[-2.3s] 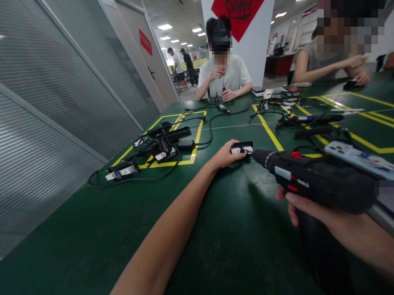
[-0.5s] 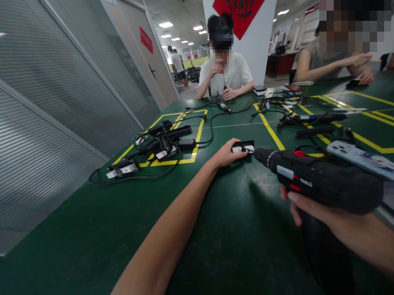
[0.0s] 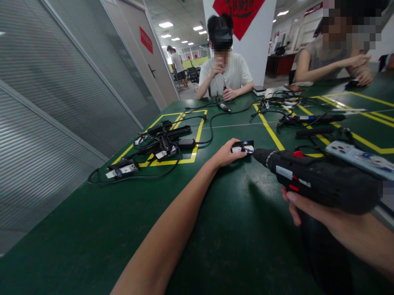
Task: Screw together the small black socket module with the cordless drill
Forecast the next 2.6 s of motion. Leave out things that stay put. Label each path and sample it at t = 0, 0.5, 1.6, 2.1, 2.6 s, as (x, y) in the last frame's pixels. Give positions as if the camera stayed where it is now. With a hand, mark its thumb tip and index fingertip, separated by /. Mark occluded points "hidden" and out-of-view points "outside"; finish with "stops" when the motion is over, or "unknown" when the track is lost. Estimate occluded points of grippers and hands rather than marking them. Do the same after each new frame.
right hand: (286, 191)/(300, 221) (287, 191)/(300, 218) (288, 197)/(291, 209) (287, 196)/(289, 207) (279, 203)/(275, 192)

